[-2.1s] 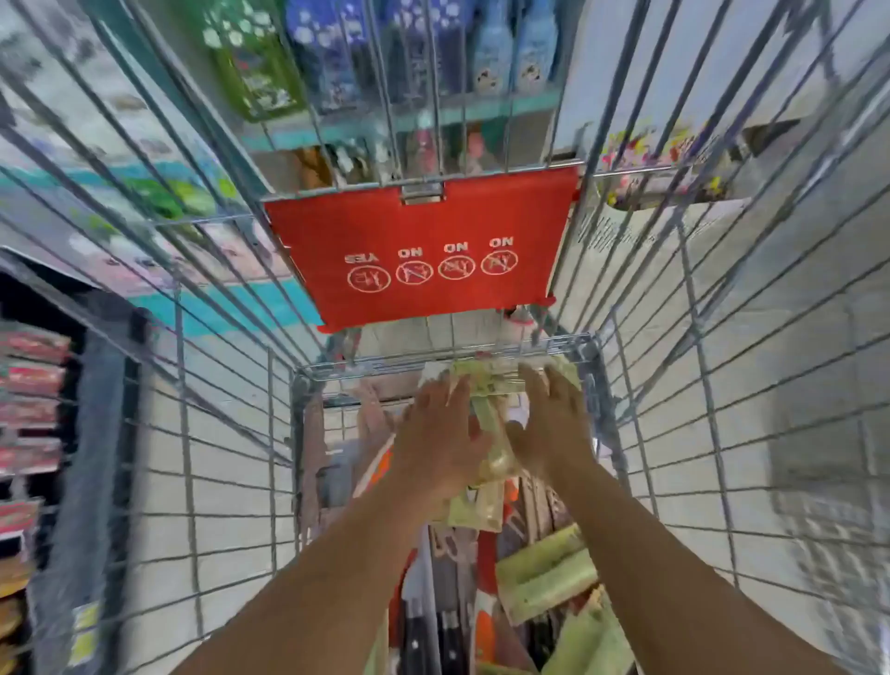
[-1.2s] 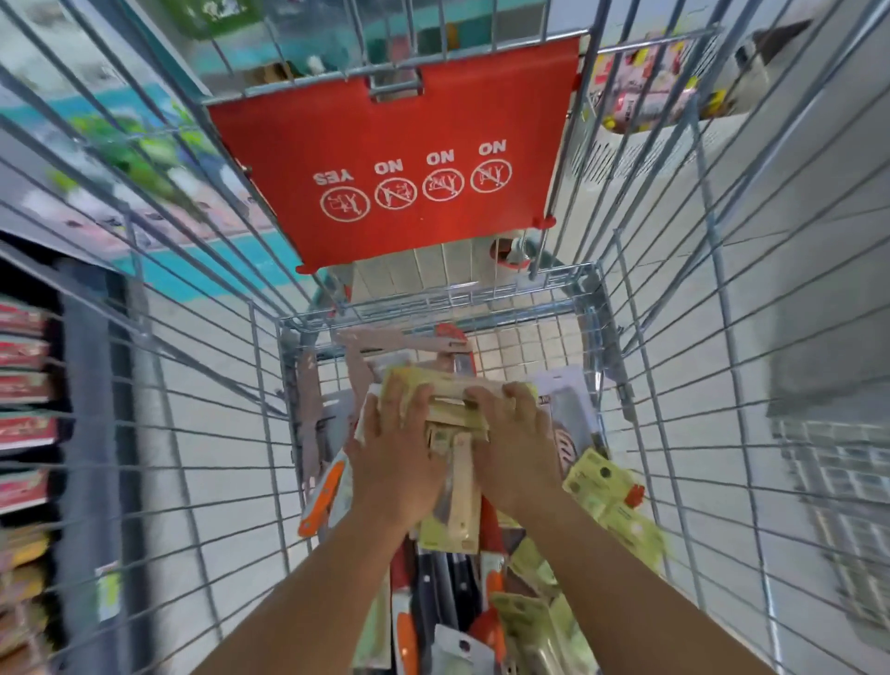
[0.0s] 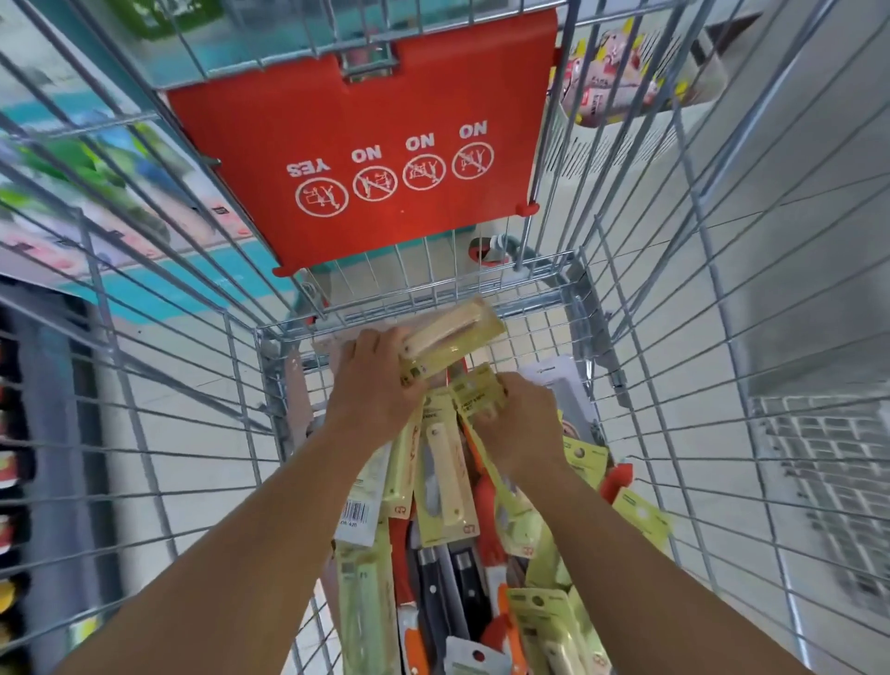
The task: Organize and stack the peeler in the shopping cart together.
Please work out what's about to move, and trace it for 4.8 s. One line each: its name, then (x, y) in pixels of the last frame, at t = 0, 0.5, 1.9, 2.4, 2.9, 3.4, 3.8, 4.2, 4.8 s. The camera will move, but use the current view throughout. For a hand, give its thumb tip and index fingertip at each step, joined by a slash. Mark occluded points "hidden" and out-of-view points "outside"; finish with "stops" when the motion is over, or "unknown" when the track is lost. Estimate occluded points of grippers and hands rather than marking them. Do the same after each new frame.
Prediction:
yellow carded peeler: (449, 340) (549, 299) (516, 313) (516, 313) (516, 313) hidden hidden hidden hidden
yellow carded peeler: (487, 415) (558, 384) (530, 336) (530, 336) (530, 336) hidden hidden hidden hidden
yellow carded peeler: hidden (530, 491) (531, 449) (553, 466) (541, 433) (504, 299) (521, 272) (543, 293) (526, 280)
yellow carded peeler: hidden (577, 517) (577, 517) (604, 545) (601, 523) (528, 360) (546, 310) (549, 318) (521, 323)
white-backed carded peeler: (364, 494) (364, 494) (364, 494) (364, 494) (364, 494) (364, 494) (364, 494) (364, 494) (350, 422)
yellow carded peeler: (445, 470) (445, 470) (445, 470) (445, 470) (445, 470) (445, 470) (445, 470) (445, 470) (427, 441)
left hand: (422, 372)/(406, 323) (517, 329)/(507, 273) (544, 509)/(524, 435) (531, 511)/(513, 445) (535, 496)/(514, 446) (470, 348)/(478, 276) (468, 315)/(491, 251) (495, 324)/(521, 257) (383, 464)/(347, 421)
right hand: (483, 414)/(483, 401) (573, 359)/(573, 376) (598, 556)/(640, 493) (584, 543)/(631, 518) (565, 497)/(626, 488) (542, 344)/(565, 351) (557, 312)/(547, 322) (533, 329)/(540, 310) (429, 473)/(449, 428)

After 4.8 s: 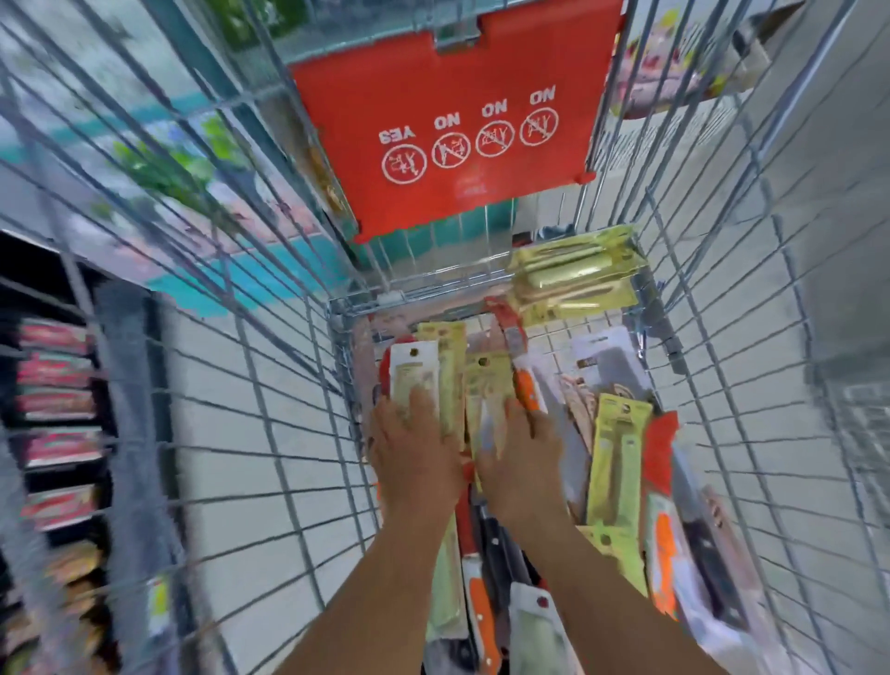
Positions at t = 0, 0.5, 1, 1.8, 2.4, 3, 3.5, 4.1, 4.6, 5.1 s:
white-backed carded peeler: (413, 385) (417, 377) (508, 305) (593, 271) (578, 269) (577, 277) (577, 277) (577, 277) hidden hidden
yellow carded peeler: (488, 399) (491, 399) (608, 307) (596, 292) (577, 303) (577, 303) (577, 303) (577, 303) hidden hidden
yellow carded peeler: (446, 373) (446, 373) (446, 373) (446, 373) (446, 373) (478, 380) (512, 415) (517, 367) (577, 240) (609, 241)
carded green peeler: (616, 466) (616, 466) (616, 466) (616, 466) (616, 466) (616, 466) (578, 456) (575, 433) (628, 265) (619, 267)
left hand: (444, 425)/(409, 387) (415, 427)/(385, 384) (499, 326)/(503, 294) (555, 262)/(582, 233) (520, 327)/(525, 261) (457, 418)/(454, 391) (476, 451)/(462, 402) (495, 411)/(477, 358) (538, 291)/(537, 232) (557, 271)/(580, 233)
right hand: (488, 434)/(505, 394) (510, 434)/(517, 409) (615, 322)/(597, 323) (597, 315)/(611, 255) (581, 309)/(595, 249) (545, 455)/(570, 399) (584, 501)/(622, 455) (567, 438)/(587, 446) (583, 277)/(590, 310) (616, 294)/(605, 267)

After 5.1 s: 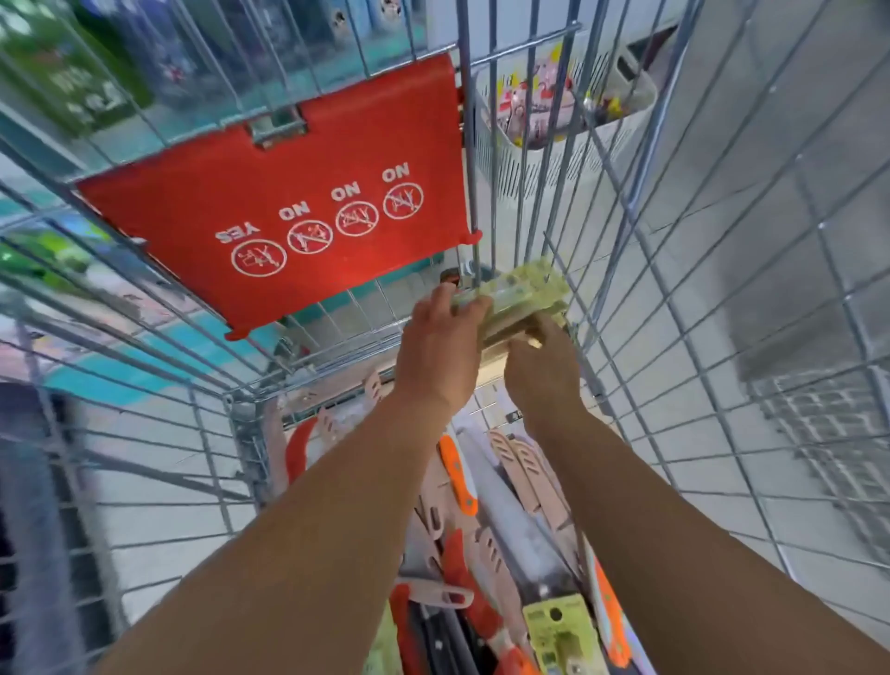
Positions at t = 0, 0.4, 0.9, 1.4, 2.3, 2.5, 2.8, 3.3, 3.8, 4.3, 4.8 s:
yellow carded peeler: (512, 294) (519, 296) (491, 313) (491, 313) (491, 313) (491, 313) (491, 313) (491, 313) hidden hidden hidden
carded green peeler: (526, 320) (527, 323) (498, 341) (498, 341) (498, 341) (498, 341) (498, 341) hidden hidden hidden hidden
white-backed carded peeler: outside outside outside outside (493, 594) (490, 586) (487, 529) (496, 397) (515, 280) (518, 284) (496, 307)
yellow carded peeler: (566, 637) (566, 637) (566, 637) (572, 639) (525, 568) (516, 579) (503, 523) (517, 395) (534, 297) (512, 325) (501, 338)
left hand: (465, 332)/(483, 288) (457, 343)/(474, 276) (487, 589)/(484, 513) outside/(505, 644) (480, 600)/(465, 623) (543, 669)/(531, 625) (481, 585)/(468, 524) (489, 492)/(476, 400) (462, 330)/(500, 261) (483, 339)/(484, 271) (442, 376)/(441, 302)
right hand: (527, 349)/(513, 320) (521, 361)/(546, 310) (537, 576)/(542, 491) (580, 664)/(555, 592) (524, 585)/(508, 591) (514, 561)/(488, 581) (514, 519)/(493, 559) (493, 445)/(484, 435) (514, 300)/(540, 275) (505, 342)/(526, 266) (513, 371)/(542, 340)

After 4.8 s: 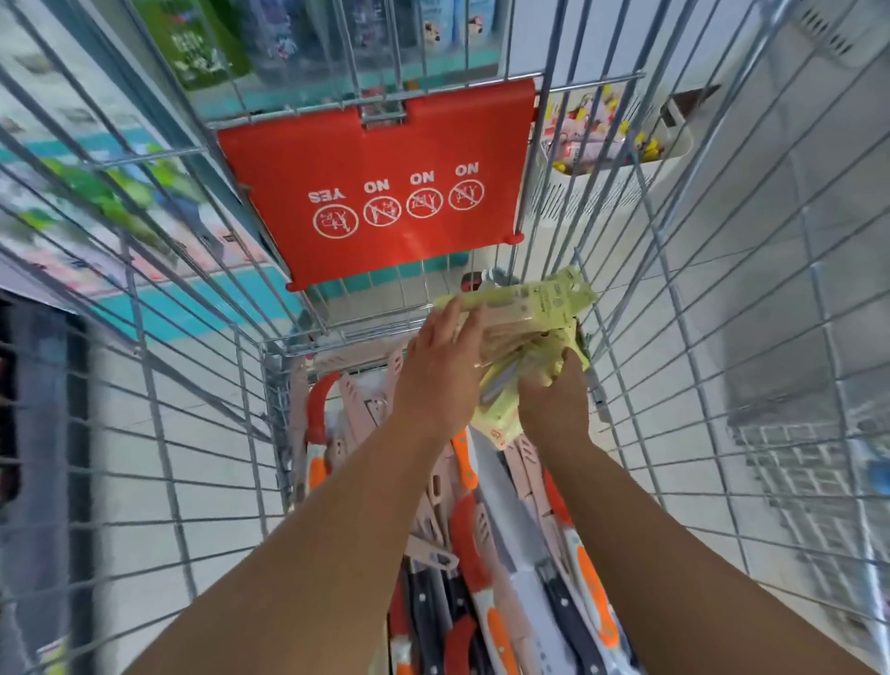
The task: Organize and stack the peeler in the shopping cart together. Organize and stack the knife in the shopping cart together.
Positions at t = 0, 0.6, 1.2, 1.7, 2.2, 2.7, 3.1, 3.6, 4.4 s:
white-backed carded peeler: (521, 306) (517, 304) (524, 311) (524, 311) (515, 314) (490, 327) stops
yellow carded peeler: (517, 338) (515, 337) (525, 335) (527, 340) (522, 343) (507, 362) stops
packaged black-handled cleaver: (604, 570) (604, 570) (604, 570) (604, 570) (604, 570) (604, 570) (604, 570) (604, 570) (571, 545)
orange-handled knife with red sheath: (577, 550) hidden hidden hidden (537, 497) (570, 583) (502, 646) outside outside
left hand: (465, 357)/(476, 291) (468, 353)/(467, 296) (480, 401)/(502, 305) (466, 384)/(498, 303) (475, 396)/(484, 310) (517, 561)/(575, 517) (473, 605)/(526, 576) (500, 615)/(538, 546) (519, 583)/(579, 553)
right hand: (528, 365)/(558, 342) (516, 373)/(575, 379) (534, 373)/(529, 373) (530, 507)/(531, 423) (540, 523)/(541, 459) (563, 618)/(596, 541) (591, 673)/(614, 608) (547, 607)/(544, 602) (586, 585)/(600, 573)

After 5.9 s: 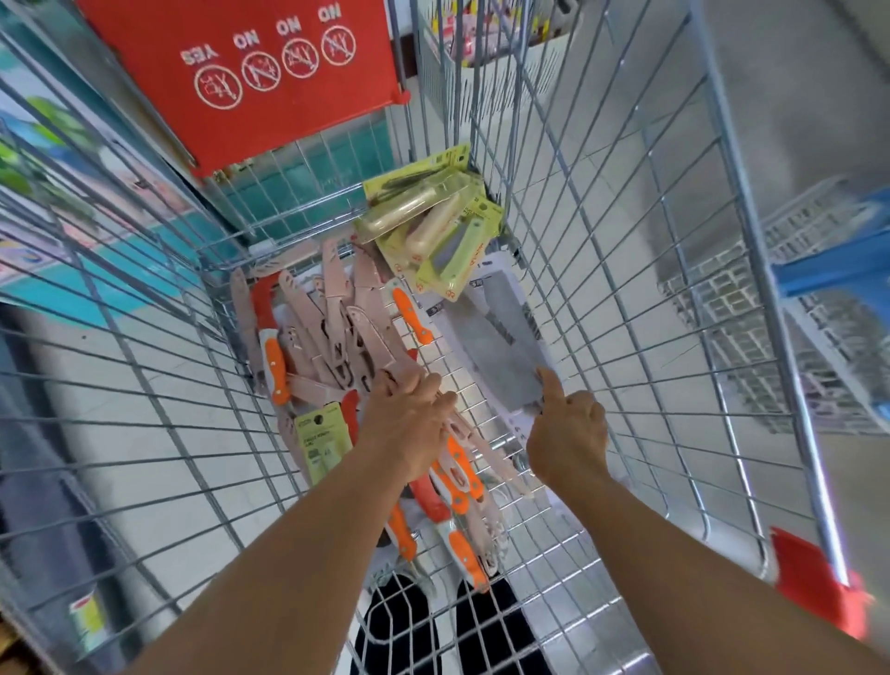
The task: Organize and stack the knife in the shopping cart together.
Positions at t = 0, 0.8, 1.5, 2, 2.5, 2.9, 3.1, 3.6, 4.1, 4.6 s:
packaged black-handled cleaver: (512, 355) (522, 340) stops
orange-handled knife with red sheath: (403, 299) (403, 299) (403, 299) (403, 299) (403, 299) (403, 299) (403, 299) (403, 299) (377, 301) (429, 319)
orange-handled knife with red sheath: (270, 341) (270, 341) (270, 341) (270, 341) (263, 300) (316, 368) (329, 400) (330, 407) (395, 523) (395, 523)
bunch of pink knives: (341, 320) (341, 320) (341, 320) (352, 317) (341, 317) (343, 335) (350, 344) (346, 351) (350, 343) (349, 352)
left hand: (451, 416)/(457, 381) (439, 419)/(439, 388) (406, 398)/(395, 367) (320, 358)/(260, 324) (288, 333)/(250, 306) (344, 397)/(322, 361) (360, 431)/(333, 391) (346, 418)/(336, 419) (357, 387)/(335, 331) (350, 400)/(321, 386)
right hand: (542, 434)/(548, 363) (464, 442)/(455, 401) (439, 410)/(442, 407) (381, 377)/(394, 326) (337, 348)/(326, 295) (364, 396)/(337, 364) (380, 456)/(351, 417) (389, 378)/(371, 348) (408, 330)/(407, 307) (442, 363)/(450, 331)

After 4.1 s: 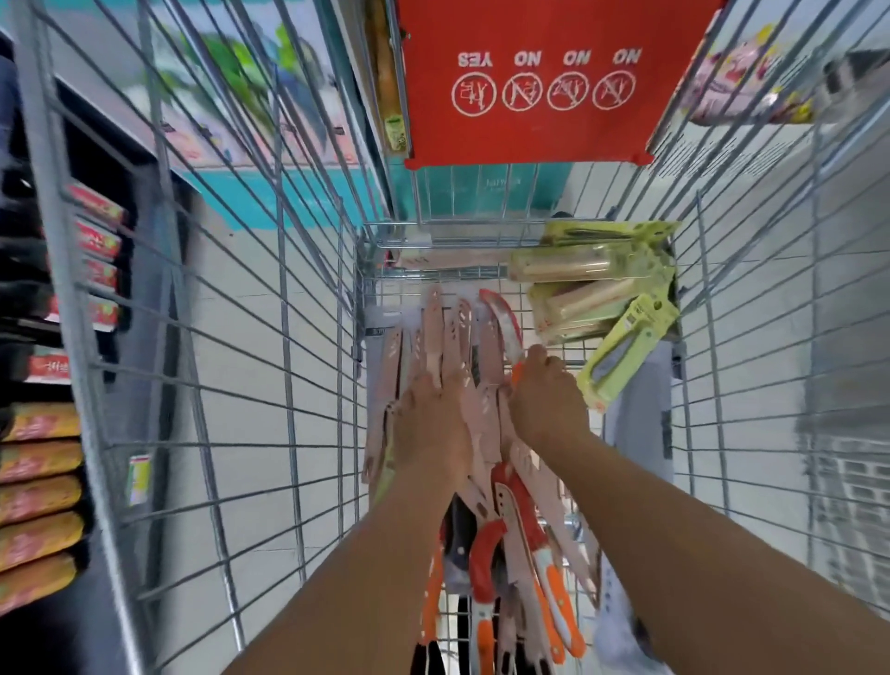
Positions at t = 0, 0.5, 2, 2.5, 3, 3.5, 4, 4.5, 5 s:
orange-handled knife with red sheath: (512, 348) (565, 400) (561, 471) stops
bunch of pink knives: (456, 362) (453, 377) (464, 353) (462, 342) (478, 325) (469, 319) (420, 269) (408, 261) (410, 269)
left hand: (452, 420)/(456, 356) (442, 433)/(419, 402) (459, 380)/(426, 348) (445, 373)/(433, 350) (463, 359)/(472, 350) (451, 376)/(462, 364) (433, 370)/(416, 344) (440, 367)/(424, 335) (431, 361)/(410, 318)
right hand: (524, 386)/(534, 361) (550, 443)/(571, 412) (478, 405)/(489, 399) (471, 391)/(476, 380) (470, 353)/(476, 339) (446, 331)/(455, 330) (445, 272)/(425, 254) (416, 277)/(390, 230) (453, 296)/(426, 251)

